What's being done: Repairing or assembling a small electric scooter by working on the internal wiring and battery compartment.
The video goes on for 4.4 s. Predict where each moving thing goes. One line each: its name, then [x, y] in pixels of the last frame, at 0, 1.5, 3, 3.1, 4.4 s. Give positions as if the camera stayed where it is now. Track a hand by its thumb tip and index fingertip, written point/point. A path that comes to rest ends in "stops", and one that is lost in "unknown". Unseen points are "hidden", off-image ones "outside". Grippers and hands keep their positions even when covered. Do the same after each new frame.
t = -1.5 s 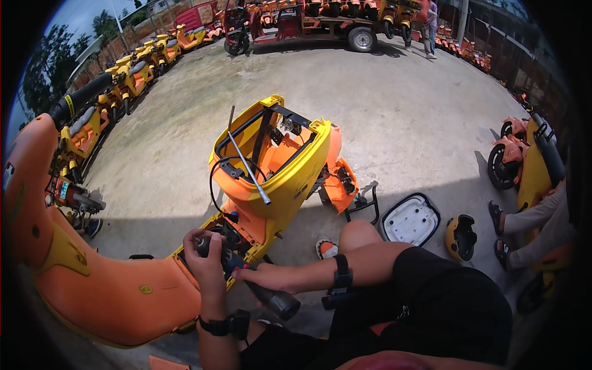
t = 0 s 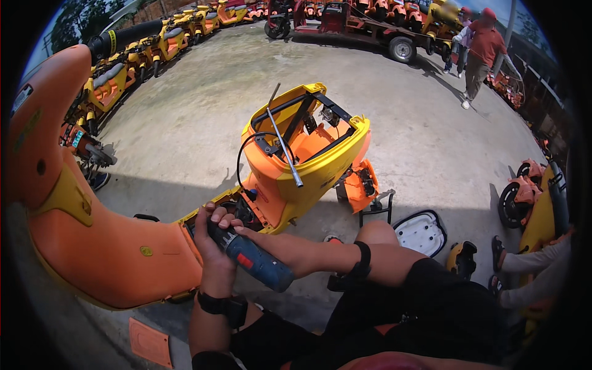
left hand: [205, 208]/[209, 208] [217, 208]/[218, 211] stops
right hand: [270, 275]/[240, 223] [263, 280]/[241, 230] [262, 283]/[241, 235] stops

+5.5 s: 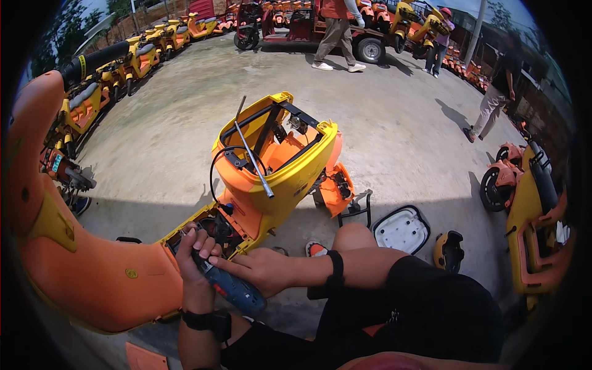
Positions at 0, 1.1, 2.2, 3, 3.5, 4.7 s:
blue cordless drill: [231, 287] [229, 286] [231, 288] [228, 285] [229, 285] [204, 252]
left hand: [189, 230]/[191, 227] [188, 231]/[191, 228] [200, 237]/[199, 235] [184, 230]/[190, 232] [186, 230]/[192, 234] [170, 275]/[172, 267]
right hand: [246, 293]/[214, 255] [247, 292]/[214, 259] [250, 286]/[215, 268] [243, 291]/[213, 256] [248, 292]/[216, 255] [188, 237]/[189, 246]

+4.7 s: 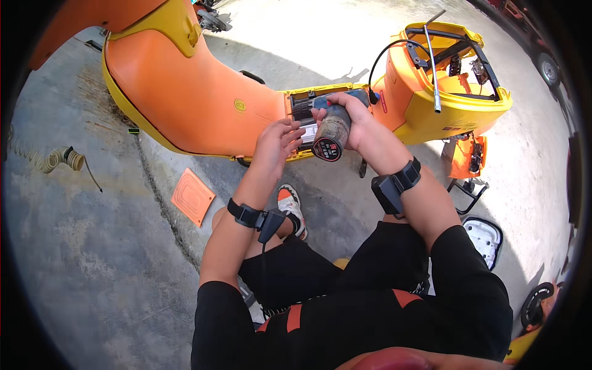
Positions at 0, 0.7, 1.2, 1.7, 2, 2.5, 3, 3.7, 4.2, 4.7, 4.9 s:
blue cordless drill: [334, 120] [361, 109] [345, 112] [336, 113] [330, 116] [337, 104] [342, 118] [331, 134] [328, 142] [324, 132] [323, 131]
left hand: [286, 123]/[291, 117] [316, 95]/[335, 103] [302, 93]/[320, 94] [284, 95]/[300, 93] [285, 91]/[304, 89] [304, 99]/[321, 107] [284, 85]/[296, 89] [278, 86]/[289, 89] [284, 86]/[295, 89] [279, 88]/[290, 90] [279, 87]/[289, 90]
right hand: [329, 98]/[322, 107] [348, 102]/[344, 107] [332, 105]/[328, 112] [327, 111]/[326, 116] [320, 121]/[315, 115] [326, 107]/[323, 109] [331, 121]/[331, 124] [321, 139]/[325, 141] [319, 148]/[323, 148] [313, 140]/[317, 142] [313, 139]/[316, 138]

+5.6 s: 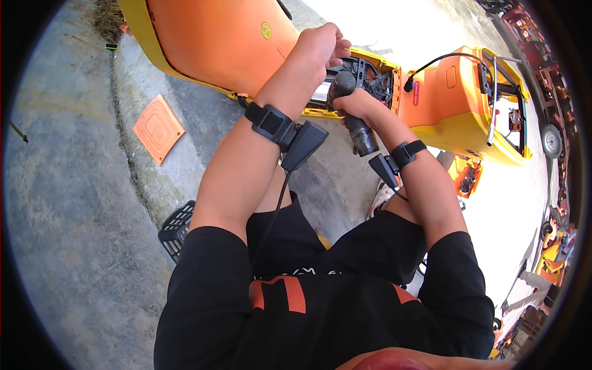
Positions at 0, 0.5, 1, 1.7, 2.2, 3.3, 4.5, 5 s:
blue cordless drill: [347, 100] [346, 101] [348, 102] [337, 107] [333, 107] [335, 95] [327, 96] [327, 93]
left hand: [335, 30]/[342, 37] [327, 35]/[330, 41] [317, 121]/[310, 111] [328, 113]/[324, 109] [328, 110]/[323, 108] [282, 47]/[284, 41] stops
right hand: [335, 106]/[338, 109] [336, 108]/[338, 110] [340, 108]/[342, 111] [331, 114]/[336, 113] [331, 116]/[335, 111] [321, 99]/[322, 102] [317, 100]/[319, 103] [316, 99]/[318, 99]

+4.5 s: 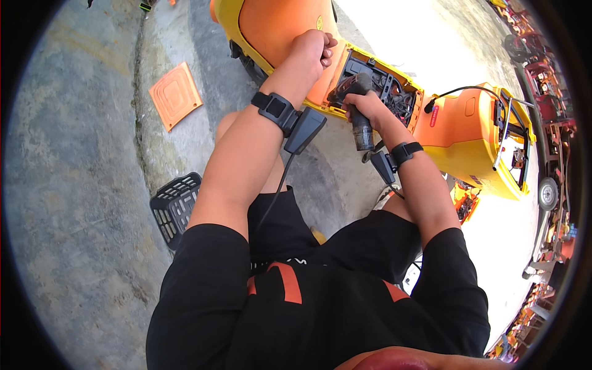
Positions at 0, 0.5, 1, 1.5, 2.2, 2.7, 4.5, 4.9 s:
blue cordless drill: [356, 98] [356, 96] [346, 105] [341, 97] [339, 99] [342, 99] [353, 93] [353, 93]
left hand: [326, 41]/[331, 37] [331, 40]/[335, 36] [330, 47]/[333, 42] [343, 50]/[348, 45] [349, 52]/[352, 46] [350, 54]/[353, 49] [328, 36]/[331, 31] [325, 34]/[331, 32]
right hand: [346, 99]/[347, 103] [345, 98]/[346, 99] [327, 102]/[329, 98] [329, 96]/[329, 97] [328, 97]/[330, 99] [329, 98]/[331, 99] [339, 93]/[341, 98] [339, 94]/[340, 98]

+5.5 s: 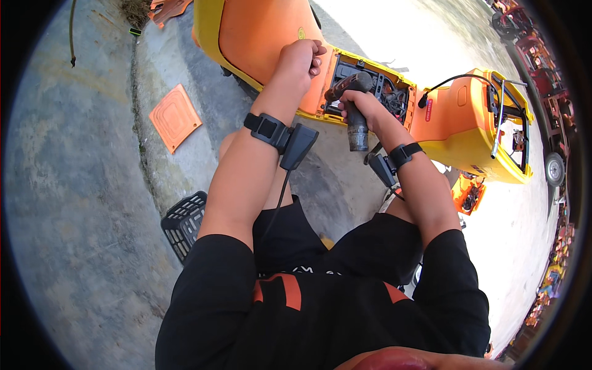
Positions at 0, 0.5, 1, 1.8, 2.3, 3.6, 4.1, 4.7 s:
blue cordless drill: [354, 98] [350, 102] [350, 102] [343, 105] [351, 101] [351, 103] stops
left hand: [316, 50]/[319, 45] [311, 48]/[313, 43] [312, 47]/[314, 42] [312, 47]/[314, 42] [310, 47]/[312, 42] [327, 50]/[325, 53] [330, 49]/[327, 51] [336, 51]/[335, 54]
right hand: [344, 98]/[343, 101] [339, 104]/[339, 107] [337, 105]/[339, 108] [331, 109]/[333, 111] [339, 105]/[340, 106] [341, 103]/[340, 105] [341, 103]/[341, 106] [334, 110]/[336, 109]

